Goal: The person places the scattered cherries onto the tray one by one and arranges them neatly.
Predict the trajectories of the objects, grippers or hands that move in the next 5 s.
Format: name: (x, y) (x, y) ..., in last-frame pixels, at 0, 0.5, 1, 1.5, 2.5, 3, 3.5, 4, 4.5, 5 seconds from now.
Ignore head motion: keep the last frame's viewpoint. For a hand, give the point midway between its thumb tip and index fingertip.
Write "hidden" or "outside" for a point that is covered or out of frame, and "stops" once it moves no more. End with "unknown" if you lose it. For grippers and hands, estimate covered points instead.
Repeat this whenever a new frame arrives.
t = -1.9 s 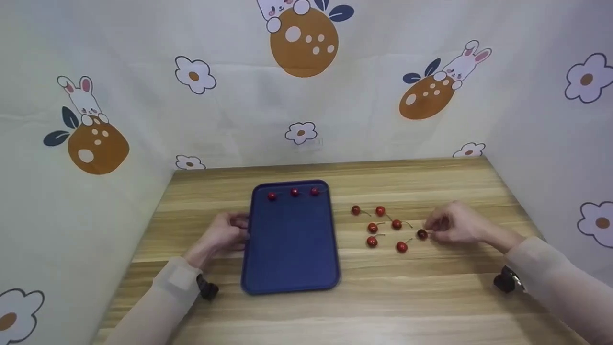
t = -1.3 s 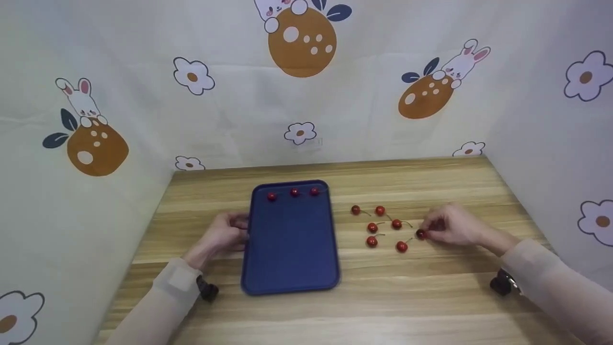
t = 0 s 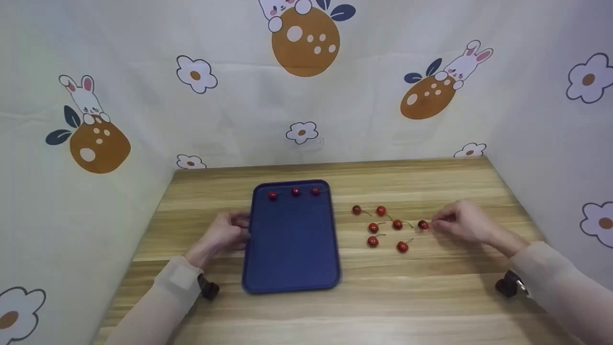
dark red cherry: (422, 225) (390, 204) (351, 190) (317, 185) (277, 202) (276, 210) stops
right hand: (429, 228) (396, 207) (352, 190) (319, 184) (279, 202) (279, 207) (279, 207) (277, 208) (280, 205) (287, 202)

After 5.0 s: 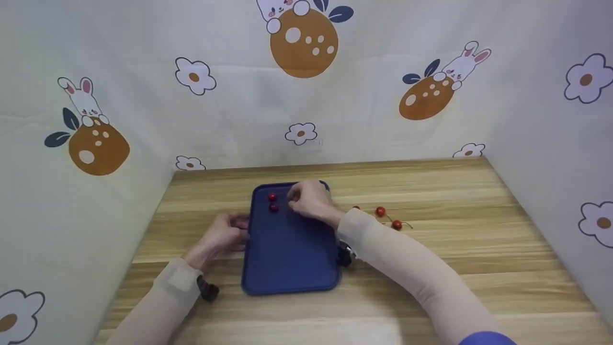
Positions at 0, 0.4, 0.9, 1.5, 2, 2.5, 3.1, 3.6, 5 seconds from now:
red cherry: (397, 225) (397, 225) (397, 225) (397, 225) (397, 225) (397, 225) (396, 222) (393, 214) (336, 195)
right hand: (286, 203) (301, 201) (340, 203) (389, 212) (405, 228) (403, 229) (403, 227) (402, 221) (346, 199)

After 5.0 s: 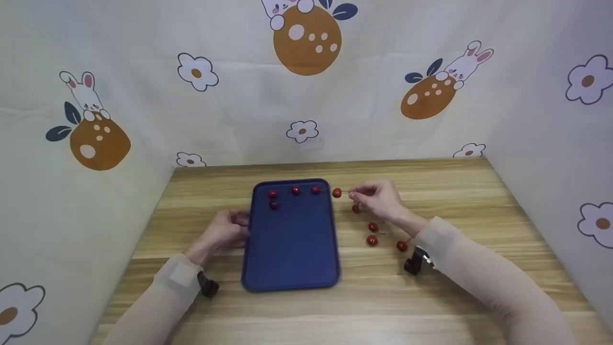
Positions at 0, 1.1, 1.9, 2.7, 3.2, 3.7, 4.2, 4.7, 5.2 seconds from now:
red cherry: (337, 193) (295, 195) (294, 203) stops
right hand: (346, 197) (303, 198) (300, 204) (305, 200) (320, 201) (349, 207) (377, 211) (401, 225) (405, 241)

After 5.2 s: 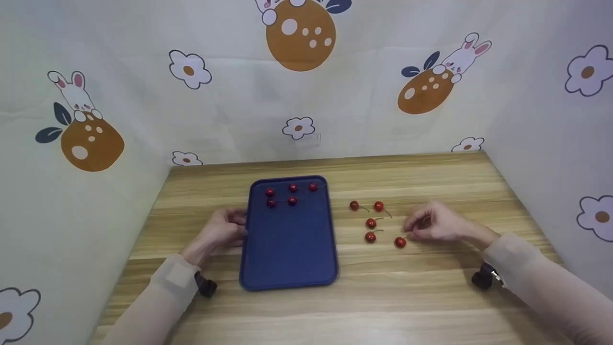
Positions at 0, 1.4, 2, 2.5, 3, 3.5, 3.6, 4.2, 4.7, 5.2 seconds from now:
red cherry: (399, 241) (392, 232) (375, 211) (353, 198) (330, 195) (320, 191) (318, 190) (314, 196) stops
right hand: (404, 237) (398, 233) (383, 216) (361, 205) (337, 200) (327, 196) (326, 195) (321, 198) stops

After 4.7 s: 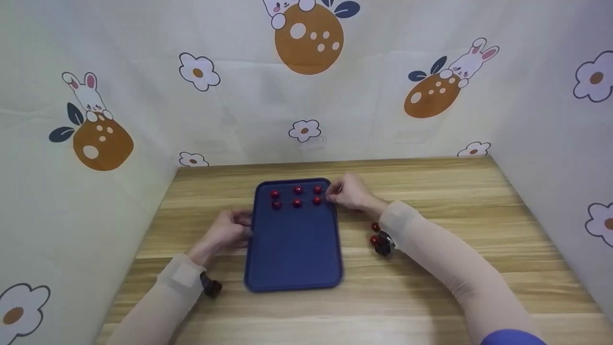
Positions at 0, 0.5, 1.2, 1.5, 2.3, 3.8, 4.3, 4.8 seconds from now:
right hand: (323, 200) (323, 201) (324, 200) (332, 198) (379, 204) (384, 216) (385, 213) (387, 212)

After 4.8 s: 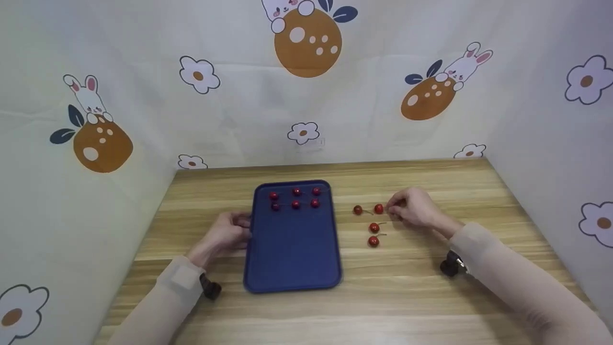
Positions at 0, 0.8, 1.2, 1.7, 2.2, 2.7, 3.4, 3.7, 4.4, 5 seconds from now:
red cherry: (378, 209) (365, 198) (349, 197) (325, 203) (297, 209) (277, 216) (272, 224) stops
right hand: (385, 213) (373, 205) (356, 204) (331, 208) (304, 213) (284, 219) (281, 225) (281, 226) (286, 222) (312, 211)

